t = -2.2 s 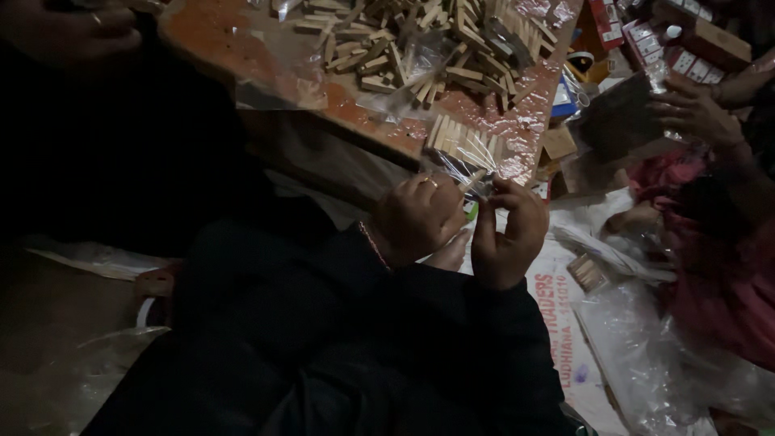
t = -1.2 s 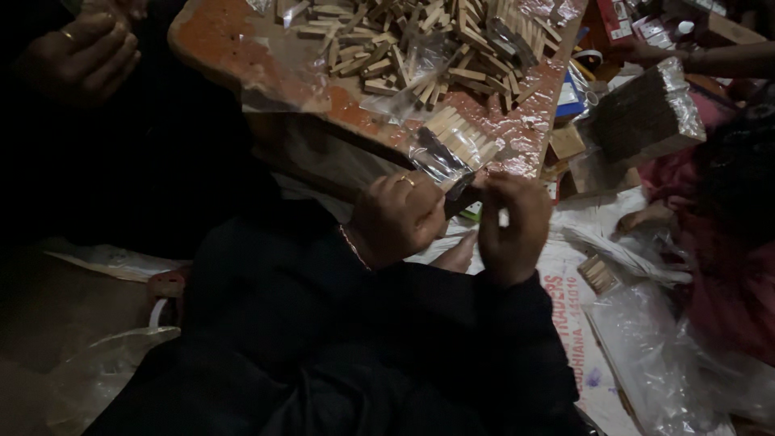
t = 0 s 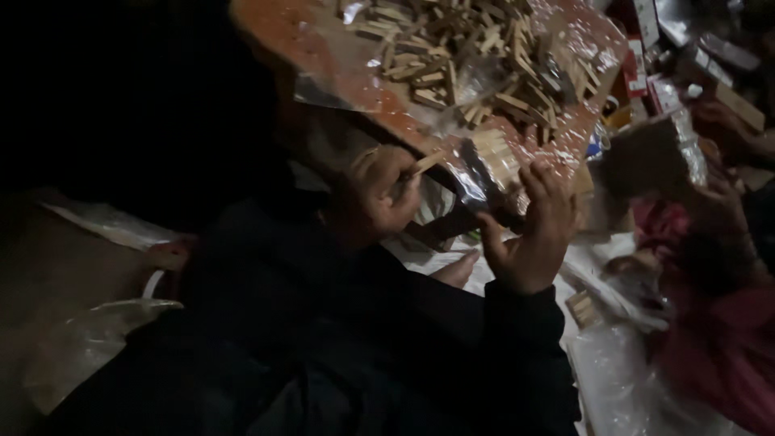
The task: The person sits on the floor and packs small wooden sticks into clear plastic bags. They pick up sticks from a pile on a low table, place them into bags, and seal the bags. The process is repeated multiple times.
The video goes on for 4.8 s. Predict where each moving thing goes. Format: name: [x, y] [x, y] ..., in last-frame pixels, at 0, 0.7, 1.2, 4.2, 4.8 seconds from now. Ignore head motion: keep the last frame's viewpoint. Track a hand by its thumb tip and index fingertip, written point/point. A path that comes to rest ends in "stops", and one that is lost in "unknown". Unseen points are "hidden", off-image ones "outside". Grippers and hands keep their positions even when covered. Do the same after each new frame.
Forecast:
clear plastic bag of wooden sticks: [487, 167] [494, 164] [499, 158] [481, 146] [481, 145]
small wooden stick: [427, 162] [444, 150] [455, 142] [456, 135] [456, 135]
left hand: [414, 179]/[411, 167] [468, 150]/[478, 120] [446, 175]/[452, 151] outside outside
right hand: [480, 209]/[522, 170] [501, 206]/[511, 183] [487, 185]/[493, 166] [472, 178]/[480, 154] [472, 174]/[479, 155]

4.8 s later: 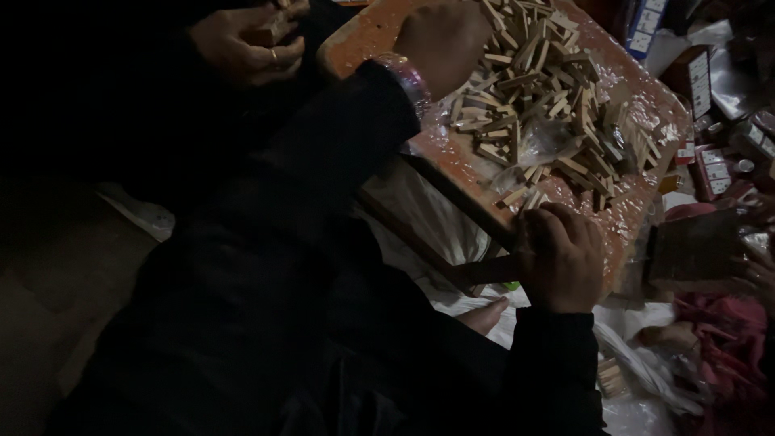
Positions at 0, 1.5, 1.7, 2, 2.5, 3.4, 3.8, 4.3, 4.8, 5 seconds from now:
clear plastic bag of wooden sticks: [534, 205] [533, 206] [533, 205] [533, 205] [533, 205] [544, 213] [554, 220] [558, 237] [548, 243] [542, 235]
small wooden stick: hidden hidden hidden hidden [546, 55] [511, 262] [515, 252] [520, 241] [524, 230] [525, 230]
left hand: [494, 19]/[485, 24] [508, 18]/[497, 25] [511, 19]/[509, 23] [511, 41]/[501, 51] [563, 41]/[567, 31] [501, 262]/[501, 254] [516, 270]/[503, 261] [521, 261]/[509, 256] [521, 256]/[517, 237] [516, 261]/[514, 244]
right hand: [521, 232]/[531, 215] [517, 234]/[529, 215] [514, 231]/[527, 215] [515, 233]/[528, 216] [517, 238]/[531, 214] [532, 229]/[548, 216] [545, 246]/[575, 213] [551, 242]/[567, 238] [528, 252]/[549, 234] [531, 252]/[543, 242]

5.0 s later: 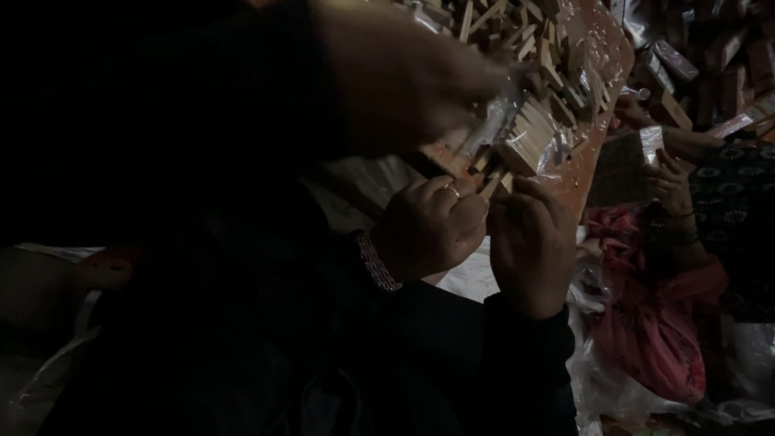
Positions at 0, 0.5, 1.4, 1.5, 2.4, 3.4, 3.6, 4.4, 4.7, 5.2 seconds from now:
clear plastic bag of wooden sticks: [506, 191] [504, 195] [506, 189] [506, 189] [504, 186] [506, 181] [505, 181] [509, 176] stops
small wooden stick: [489, 188] [490, 189] [494, 192] [494, 193] [491, 186] [491, 182] [490, 182] [500, 185] stops
left hand: [481, 221]/[478, 204] [485, 217]/[473, 201] [486, 231]/[485, 205] [487, 231]/[490, 210] [479, 217]/[472, 202] [483, 214]/[476, 196] [483, 216]/[479, 196] [486, 218]/[487, 201] [490, 229]/[493, 210] [491, 217]/[490, 203]
right hand: [495, 210]/[507, 199] [502, 207]/[512, 201] [510, 188]/[522, 181] [510, 190]/[523, 182] [498, 190]/[511, 188] [500, 197]/[515, 179] [501, 192]/[514, 176] [516, 190]/[522, 186] [511, 193]/[517, 190] [500, 196]/[511, 196]

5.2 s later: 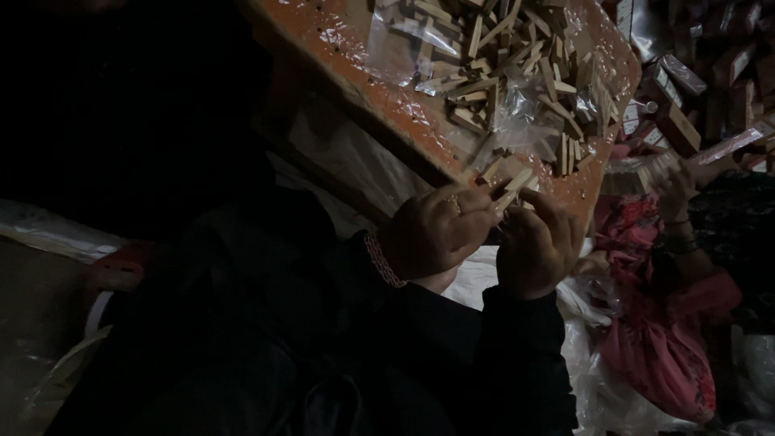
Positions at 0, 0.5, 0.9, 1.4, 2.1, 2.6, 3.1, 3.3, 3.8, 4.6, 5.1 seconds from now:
left hand: [494, 228]/[493, 214] [490, 231]/[494, 211] [491, 223]/[496, 196] [482, 218]/[494, 187] [481, 215]/[484, 195] [494, 235]/[480, 207] [488, 220]/[481, 206] [489, 221]/[483, 208] [491, 216]/[491, 200] [496, 232]/[488, 199] [488, 220]/[486, 199]
right hand: [503, 207]/[514, 208] [499, 208]/[509, 210] [497, 207]/[510, 207] [506, 208]/[509, 202] [499, 209]/[508, 201] [509, 210]/[515, 200] [499, 206]/[508, 195] [500, 206]/[507, 196] [505, 207]/[511, 199] [500, 223]/[516, 202] [498, 219]/[516, 201]

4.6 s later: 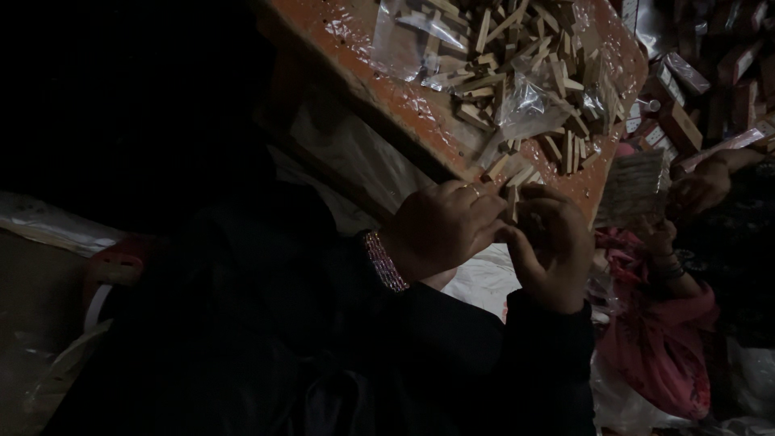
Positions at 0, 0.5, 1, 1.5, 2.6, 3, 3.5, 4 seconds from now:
clear plastic bag of wooden sticks: [522, 185] [521, 184] [524, 185] [521, 185] [521, 183] [534, 195] [531, 209] [524, 215]
left hand: [505, 236]/[497, 201] [496, 223]/[495, 202] [500, 219]/[491, 212] [498, 221]/[486, 215] [496, 216]/[486, 204] [505, 222]/[492, 215] [502, 221]/[505, 148] [507, 225]/[518, 184]
right hand: [509, 227]/[525, 206] [507, 222]/[525, 204] [505, 223]/[527, 209] [504, 218]/[527, 205] [500, 207]/[529, 203] [522, 225]/[537, 223] [526, 247]/[536, 229] [515, 253]/[525, 231]

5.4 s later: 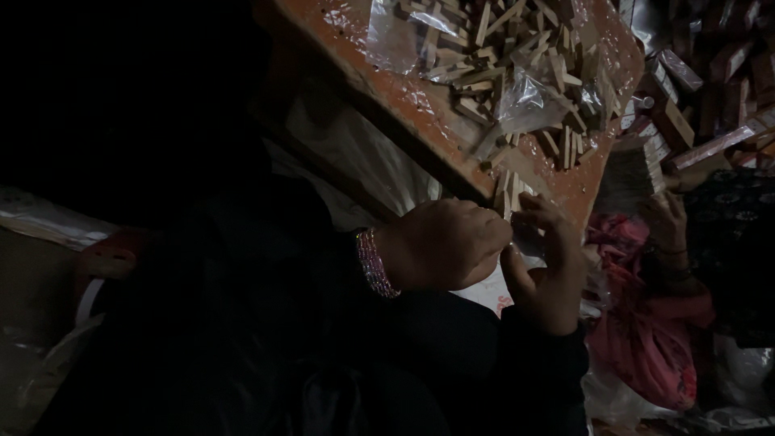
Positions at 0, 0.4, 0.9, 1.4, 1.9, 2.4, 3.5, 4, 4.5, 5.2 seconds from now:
clear plastic bag of wooden sticks: [518, 206] [516, 205] [516, 205] [519, 203] [528, 216] [563, 215] [452, 324] [321, 364] [257, 364] [224, 375]
left hand: [498, 256]/[488, 244] [497, 255]/[491, 242] [496, 252]/[493, 241] [506, 250]/[489, 233] [506, 231]/[489, 222] [545, 220]/[552, 186] [435, 348]/[446, 317] [287, 403]/[291, 367] [229, 399]/[236, 363] [213, 393]/[223, 373]
right hand: [507, 243]/[525, 212] [504, 239]/[527, 210] [501, 230]/[522, 207] [504, 223]/[527, 208] [474, 249]/[505, 249] [556, 230]/[594, 207] [463, 331]/[489, 317] [339, 365]/[332, 339] [287, 360]/[277, 331] [268, 375]/[248, 351]

